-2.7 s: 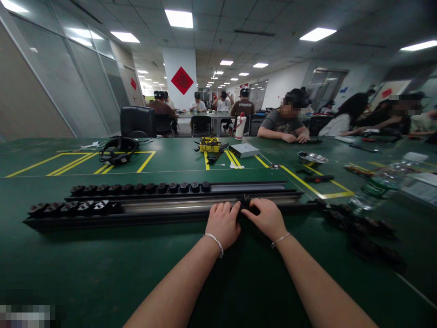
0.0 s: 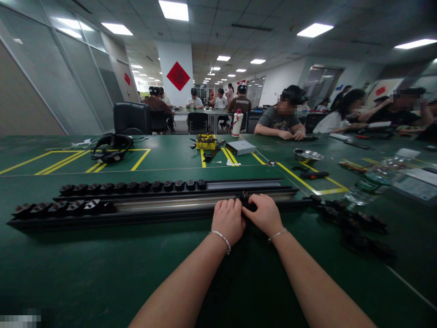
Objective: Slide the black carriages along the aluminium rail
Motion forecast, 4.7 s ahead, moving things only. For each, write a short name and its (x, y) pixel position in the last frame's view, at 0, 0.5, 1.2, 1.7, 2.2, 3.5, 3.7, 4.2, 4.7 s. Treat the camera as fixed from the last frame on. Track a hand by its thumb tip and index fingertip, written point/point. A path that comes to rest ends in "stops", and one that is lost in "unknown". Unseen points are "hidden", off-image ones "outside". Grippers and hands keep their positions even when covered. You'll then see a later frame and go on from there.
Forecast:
right hand: (242, 207)/(250, 208) (242, 206)/(251, 207) (242, 206)/(251, 208) (242, 206)/(252, 207) (243, 206)/(252, 207) (243, 206)/(254, 207) (243, 206)/(254, 207) (244, 206)/(255, 207) (251, 204)/(255, 207)

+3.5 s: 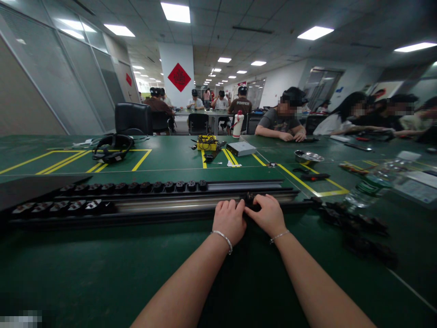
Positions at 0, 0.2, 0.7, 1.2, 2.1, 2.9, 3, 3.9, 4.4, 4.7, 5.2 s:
left hand: (244, 218)/(244, 202) (243, 218)/(244, 202) (243, 218)/(244, 202) (243, 218)/(244, 202) (243, 219)/(246, 202) (243, 219)/(246, 201) (242, 219)/(246, 201) (244, 218)/(245, 202) (254, 217)/(251, 210) stops
right hand: (244, 207)/(255, 209) (244, 207)/(255, 209) (245, 207)/(256, 209) (252, 205)/(256, 209) (255, 200)/(257, 209) (256, 200)/(259, 208) (256, 200)/(259, 208) (257, 200)/(259, 208) (257, 200)/(258, 207) (258, 200)/(257, 206) (258, 204)/(256, 206)

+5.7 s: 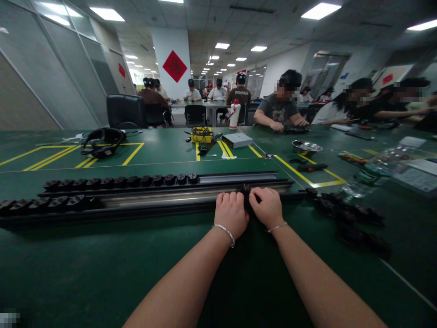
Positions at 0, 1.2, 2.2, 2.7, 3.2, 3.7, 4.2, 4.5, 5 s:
black carriage: (247, 190) (248, 189) (250, 189) (252, 189) (253, 189) stops
left hand: (244, 210)/(242, 202) (244, 209)/(243, 202) (244, 210)/(243, 200) (244, 210)/(245, 196) (245, 210)/(247, 195) (245, 210)/(247, 194) (245, 209)/(248, 194) (245, 210)/(248, 194) (251, 208)/(251, 198)
right hand: (252, 194)/(251, 198) (254, 194)/(252, 198) (255, 193)/(254, 198) (257, 193)/(255, 197) (259, 192)/(257, 196) stops

